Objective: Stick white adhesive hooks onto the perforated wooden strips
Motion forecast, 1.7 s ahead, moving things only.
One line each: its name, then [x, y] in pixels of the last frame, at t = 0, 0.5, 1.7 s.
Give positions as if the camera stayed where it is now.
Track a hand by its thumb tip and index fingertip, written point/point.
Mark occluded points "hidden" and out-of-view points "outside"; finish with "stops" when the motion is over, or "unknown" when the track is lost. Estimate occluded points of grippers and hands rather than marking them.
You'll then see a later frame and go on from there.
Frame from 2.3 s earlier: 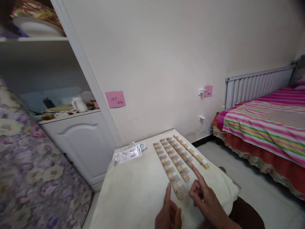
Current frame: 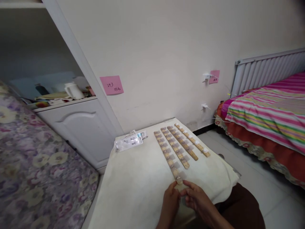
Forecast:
left hand: [179, 190]/[180, 182] [175, 183]/[177, 182] [170, 168]/[165, 163]
right hand: [184, 188]/[183, 182] [181, 181]/[181, 181] [172, 175]/[173, 179]

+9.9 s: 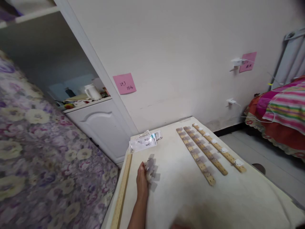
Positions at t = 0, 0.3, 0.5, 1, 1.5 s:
left hand: [142, 167]/[143, 162] [144, 174]/[143, 168] [146, 180]/[144, 173] [148, 182]/[145, 175] [147, 183]/[145, 176]

